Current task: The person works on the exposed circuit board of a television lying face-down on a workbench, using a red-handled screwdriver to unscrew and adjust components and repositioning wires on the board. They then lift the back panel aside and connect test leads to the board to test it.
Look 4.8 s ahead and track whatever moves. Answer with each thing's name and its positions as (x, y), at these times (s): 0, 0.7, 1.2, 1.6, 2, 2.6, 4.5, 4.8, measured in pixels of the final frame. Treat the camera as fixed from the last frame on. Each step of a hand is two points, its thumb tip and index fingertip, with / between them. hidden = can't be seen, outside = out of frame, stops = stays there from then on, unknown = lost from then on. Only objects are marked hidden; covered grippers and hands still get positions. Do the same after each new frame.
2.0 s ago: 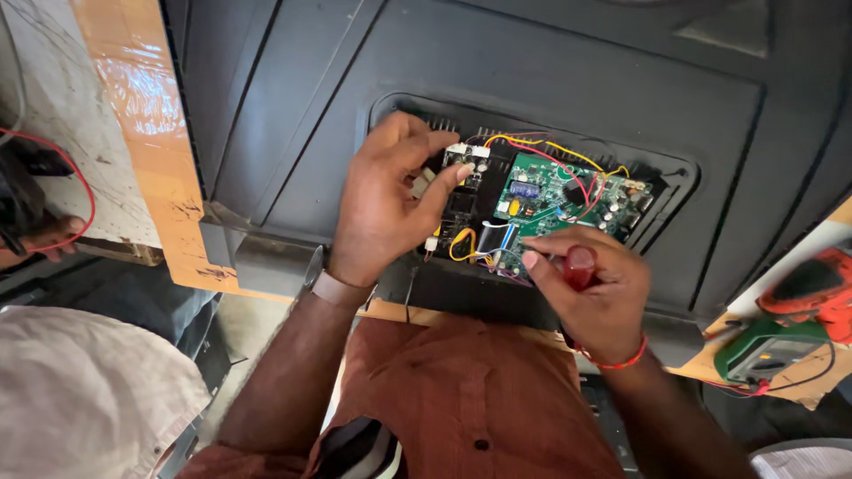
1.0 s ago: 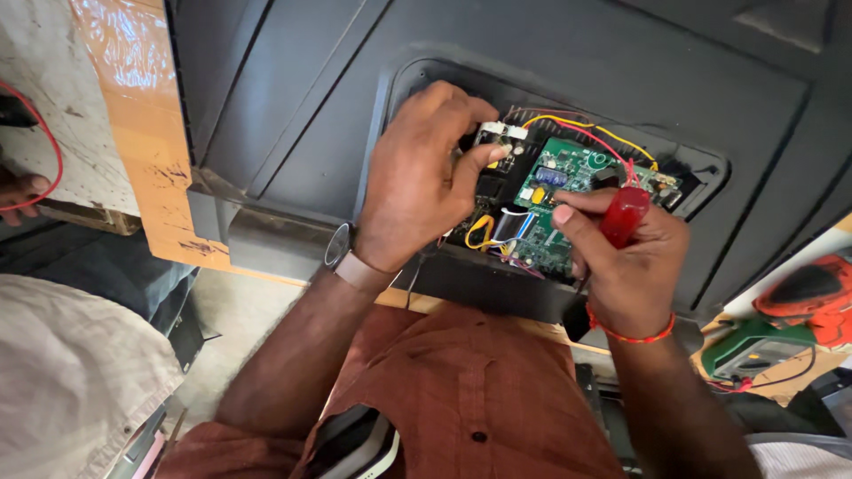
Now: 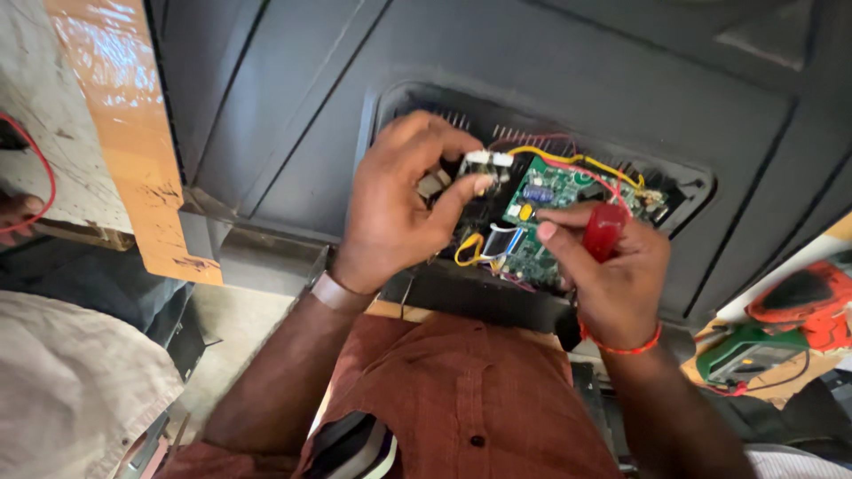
red-handled screwdriver: (602, 236) (590, 221) (586, 213) (583, 217) (575, 207) (560, 178) outside (581, 461)
left hand: (483, 176)/(473, 151) (459, 163)/(447, 119) (453, 145)/(448, 100) (451, 152)/(445, 114) (446, 162)/(443, 123) (435, 165)/(432, 130) unknown
right hand: (546, 230)/(547, 217) (537, 219)/(536, 206) (531, 214)/(531, 200) (531, 217)/(530, 204) (521, 203)/(519, 188) (500, 181)/(496, 168) outside outside

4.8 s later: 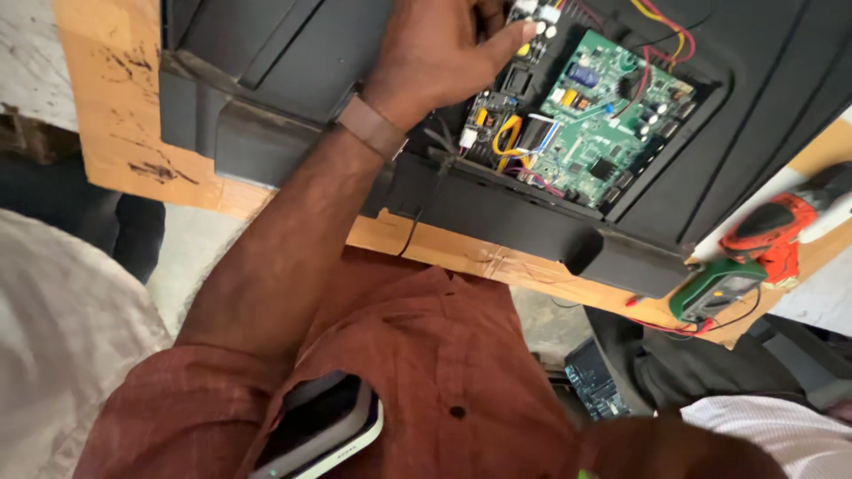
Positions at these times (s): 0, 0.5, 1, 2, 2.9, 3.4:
red-handled screwdriver: (696, 252) (736, 246) (704, 212) (617, 244) (601, 227) (609, 210)
left hand: (531, 31)/(491, 43) (527, 25)/(497, 34) (547, 26)/(511, 33) (577, 24)/(541, 39) (573, 21)/(549, 31) (573, 19)/(541, 36)
right hand: outside/(637, 470) (697, 226)/(704, 229) (678, 200)/(694, 194) (595, 227)/(730, 245) (578, 223)/(662, 210) (585, 216)/(647, 188)

